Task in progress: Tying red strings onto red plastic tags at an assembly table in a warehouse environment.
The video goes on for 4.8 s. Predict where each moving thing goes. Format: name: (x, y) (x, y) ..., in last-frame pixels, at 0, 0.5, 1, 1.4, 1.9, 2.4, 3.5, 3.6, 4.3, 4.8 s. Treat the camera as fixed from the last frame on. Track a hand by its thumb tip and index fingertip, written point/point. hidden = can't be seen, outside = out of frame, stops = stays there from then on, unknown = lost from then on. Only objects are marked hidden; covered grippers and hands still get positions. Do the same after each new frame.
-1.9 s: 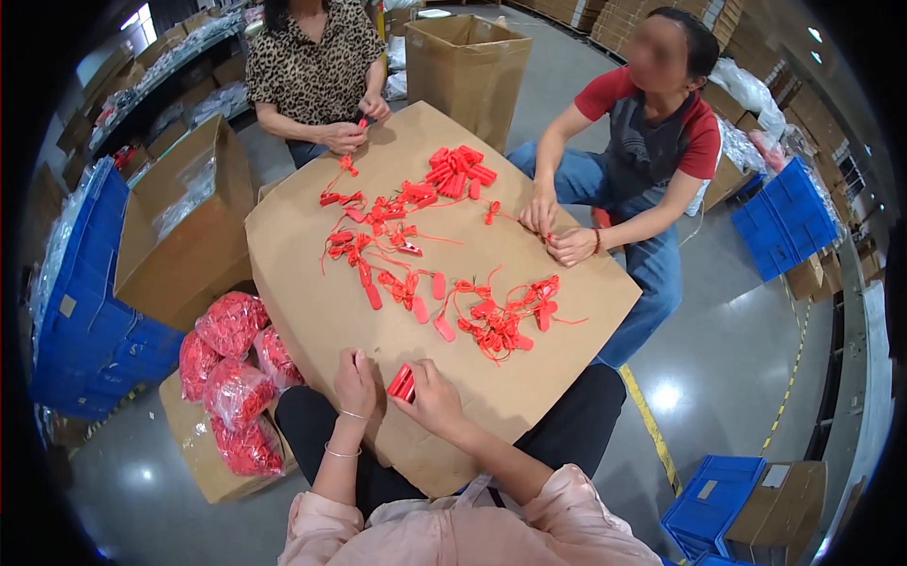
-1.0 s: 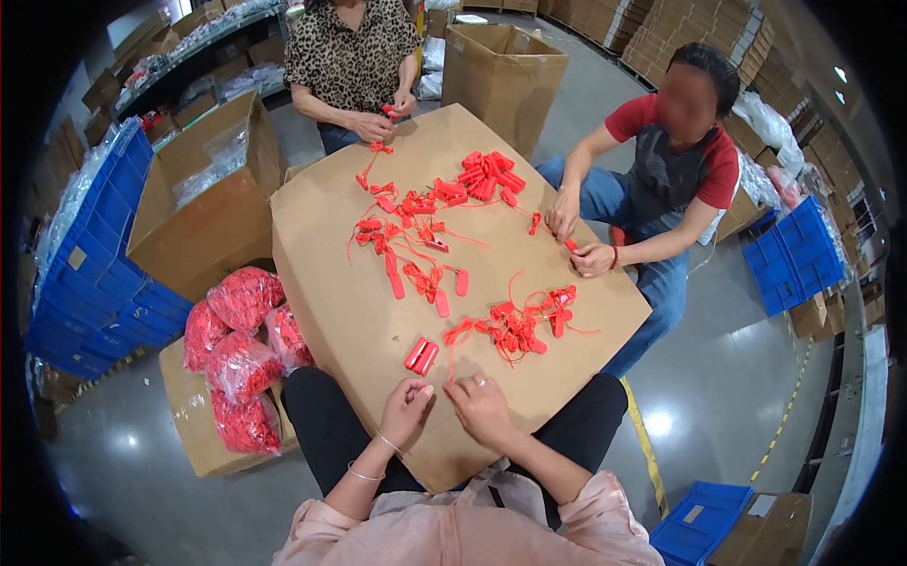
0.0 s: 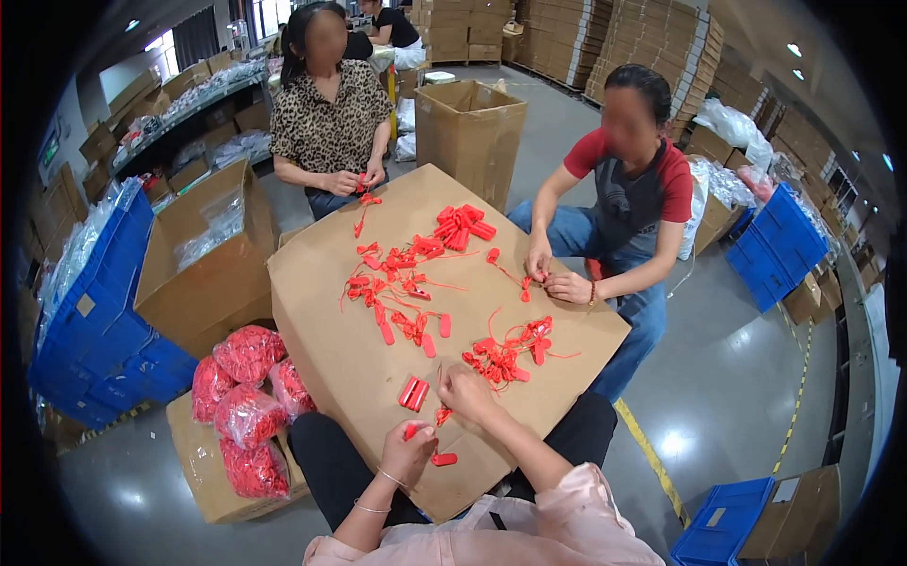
red plastic tag shell: (411, 432) (406, 417) (415, 426) (417, 445) (436, 435) (440, 448) (440, 450) (440, 450) (438, 446) (444, 432)
red tag with bundled string: (442, 429) (444, 439) (446, 440) (451, 434) (455, 432) (458, 426) (459, 423) (459, 423) (460, 415) (450, 440)
left hand: (431, 427)/(430, 426) (425, 411)/(427, 419) (432, 421)/(435, 425) (419, 426)/(431, 419) (438, 442)/(445, 427) (446, 457)/(453, 438) (448, 458)/(458, 439) (450, 458)/(459, 441) (445, 449)/(455, 431) (439, 439)/(448, 422)
right hand: (445, 387)/(451, 383) (454, 432)/(453, 424) (446, 428)/(447, 421) (458, 428)/(458, 426) (462, 431)/(462, 429) (459, 447)/(462, 442) (461, 452)/(464, 446) (460, 451)/(463, 446) (451, 452)/(453, 445) (449, 450)/(454, 441)

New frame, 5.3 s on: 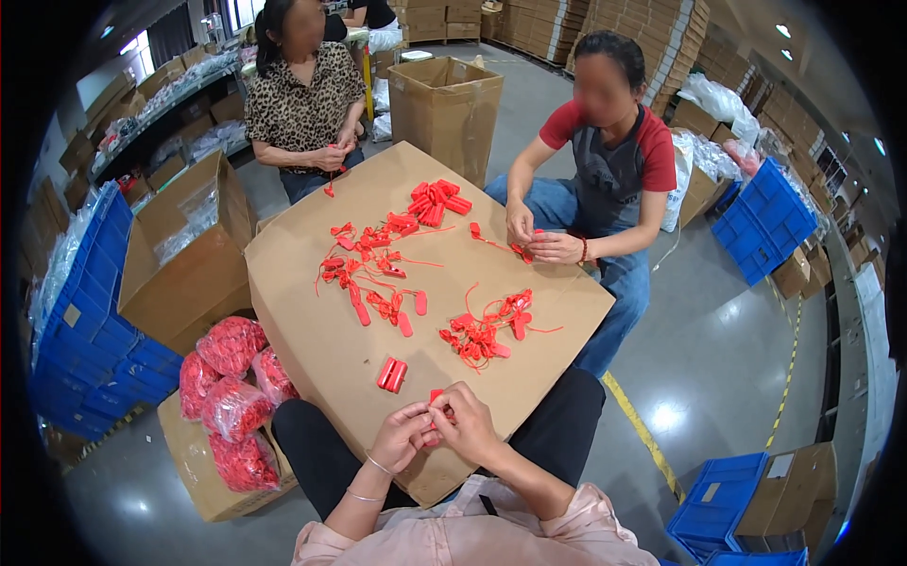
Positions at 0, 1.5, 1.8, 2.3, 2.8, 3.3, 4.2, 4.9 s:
red plastic tag shell: (437, 399) (448, 402) (443, 402) (451, 439) (430, 397) (431, 390) (439, 432) (435, 431)
left hand: (425, 415)/(433, 407) (428, 415)/(427, 420) (430, 406)/(437, 409) (445, 432)/(450, 433) (417, 399)/(423, 404) (424, 403)/(427, 404) (434, 418)/(434, 416) (435, 417)/(435, 416)
right hand: (434, 412)/(439, 405) (472, 387)/(470, 381) (448, 421)/(446, 415) (458, 407)/(452, 406) (436, 408)/(431, 409) (443, 414)/(440, 404) (443, 415)/(438, 413) (445, 417)/(442, 412)

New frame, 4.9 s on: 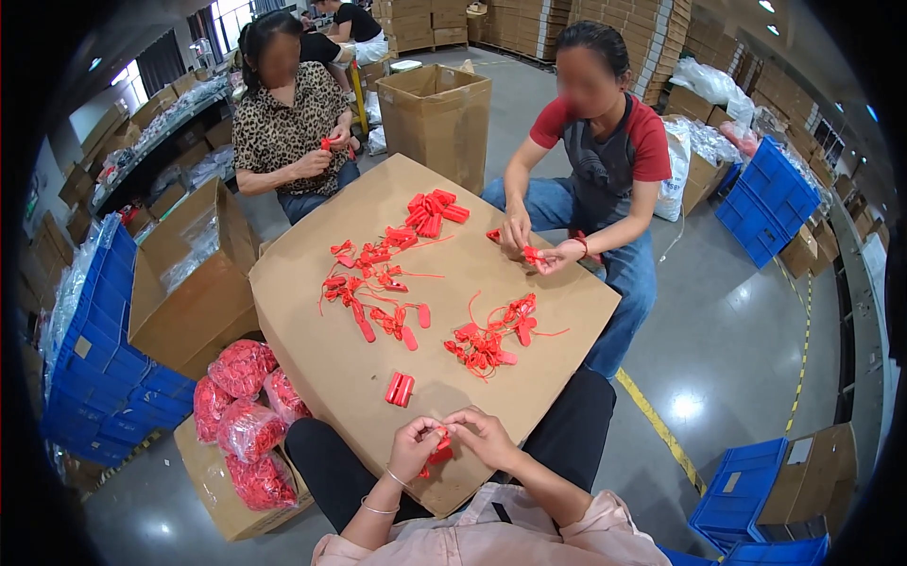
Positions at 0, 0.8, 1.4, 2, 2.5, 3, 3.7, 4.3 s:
red plastic tag shell: (444, 443) (437, 442) (454, 465) (468, 423) (456, 424) (451, 422) (428, 416) (405, 418)
red tag with bundled string: (435, 458) (431, 460) (416, 477) (456, 456) (443, 442) (444, 441) (440, 448) (460, 426)
left hand: (442, 429)/(443, 428) (429, 424)/(435, 430) (445, 455)/(445, 462) (444, 450)/(448, 440) (446, 432)/(446, 420) (444, 427)/(442, 419) (432, 418)/(428, 413) (409, 420)/(403, 416)
right hand: (453, 429)/(450, 423) (455, 437)/(449, 433) (471, 459)/(464, 454) (476, 427)/(478, 423) (469, 424)/(467, 419) (465, 426)/(461, 420) (440, 444)/(443, 431) (464, 434)/(466, 412)

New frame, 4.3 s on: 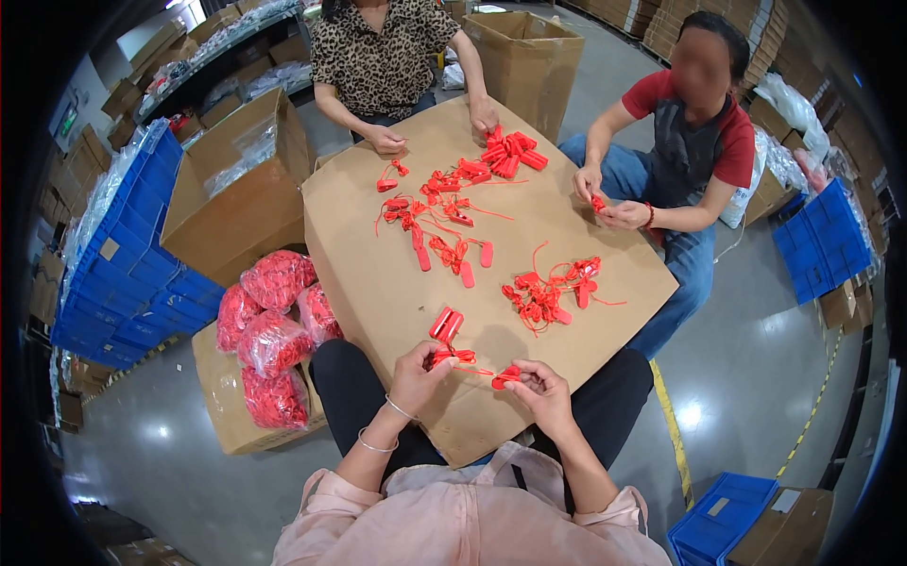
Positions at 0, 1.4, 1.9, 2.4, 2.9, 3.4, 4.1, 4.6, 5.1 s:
red plastic tag shell: (448, 357) (500, 377) (539, 91) hidden hidden hidden hidden hidden hidden
red tag with bundled string: (503, 376) (494, 369) (539, 91) hidden hidden hidden hidden hidden hidden
red plastic tag shell: hidden hidden (447, 321) (447, 322) (429, 323) (421, 337) (492, 335) (502, 323) (491, 319)
left hand: (452, 360)/(446, 354) (460, 355)/(454, 343) (462, 338)/(443, 314) (451, 327)/(439, 326) (434, 328)/(424, 323) (430, 335)/(421, 331) (504, 338)/(494, 336) (507, 328)/(500, 323) (500, 316)/(493, 317)
right hand: (507, 386)/(513, 363) (515, 372)/(508, 373) (552, 103)/(539, 100) (467, 341)/(456, 339) (524, 362)/(523, 350) (522, 329)/(528, 310) (494, 416)/(487, 406) (520, 323)/(526, 320) (534, 317)/(535, 319)

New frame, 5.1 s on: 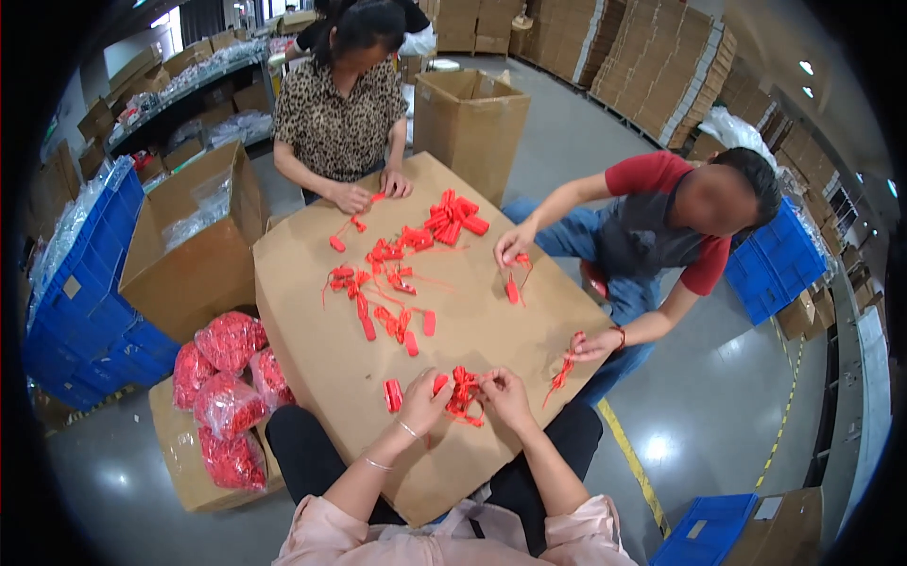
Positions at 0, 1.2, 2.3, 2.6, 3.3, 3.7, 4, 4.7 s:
red plastic tag shell: (439, 383) (428, 401) (395, 415) (388, 419) (386, 418) (404, 438) (404, 436) (410, 424)
red tag with bundled string: (459, 402) (450, 411) (418, 437) (410, 442) (402, 434) (417, 425) (417, 422) (422, 419)
red tag with bundled string: hidden (487, 348) (461, 321) stops
red tag with bundled string: hidden hidden (506, 376) (506, 376) (487, 389) stops
left hand: (448, 381)/(441, 381) (442, 398)/(442, 403) (410, 419)/(420, 422) (405, 417)/(414, 421) (397, 416)/(409, 418) (405, 414)/(421, 415) (404, 410)/(427, 415) (430, 433)/(436, 431)
right hand: (482, 379)/(483, 381) (498, 343)/(495, 347) (447, 395)/(449, 373) (444, 422)/(434, 410) (470, 442)/(464, 431) (467, 418)/(462, 417) (461, 421)/(461, 422) (450, 430)/(455, 435)

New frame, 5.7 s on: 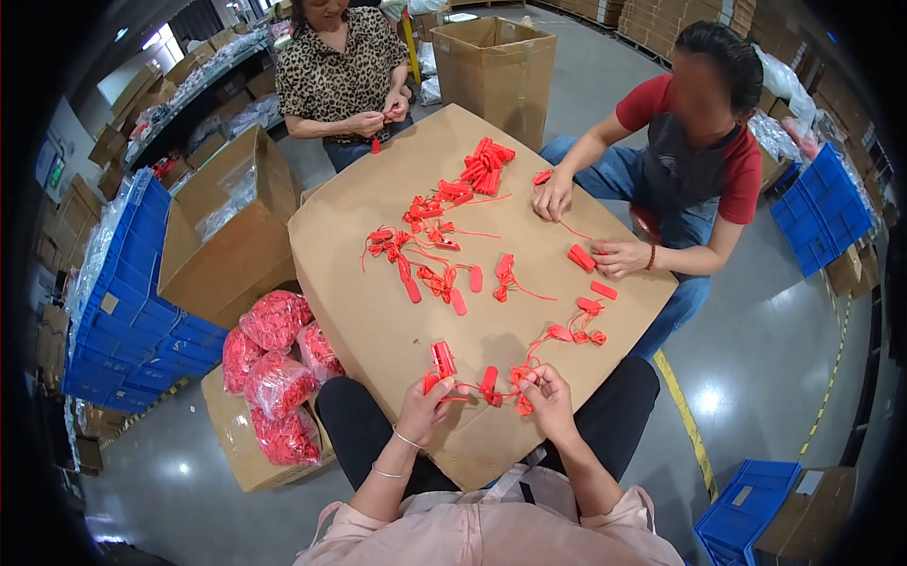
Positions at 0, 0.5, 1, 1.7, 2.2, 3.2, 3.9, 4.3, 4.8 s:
red plastic tag shell: (431, 383) (428, 385) (440, 416) (452, 414) (416, 408) (440, 415) (448, 414) (448, 413) (453, 420)
red tag with bundled string: (456, 393) (448, 397) (458, 409) (471, 411) (479, 402) (468, 416) (491, 396) stops
red tag with bundled string: (493, 386) (514, 400) (510, 341) (491, 340) stops
left hand: (448, 380)/(453, 376) (446, 386)/(456, 381) (455, 415)/(467, 418) (472, 415)/(478, 415) (434, 403)/(442, 412) (462, 422)/(466, 419) (464, 419)/(467, 422) (464, 420)/(468, 420) (472, 426)/(475, 428)
right hand: (523, 381)/(527, 383) (532, 403)/(535, 404) (513, 334)/(516, 331) (472, 438)/(474, 413) (502, 400)/(503, 398) (476, 423)/(470, 410) (473, 427)/(471, 412) (483, 422)/(485, 416) (485, 432)/(484, 423)

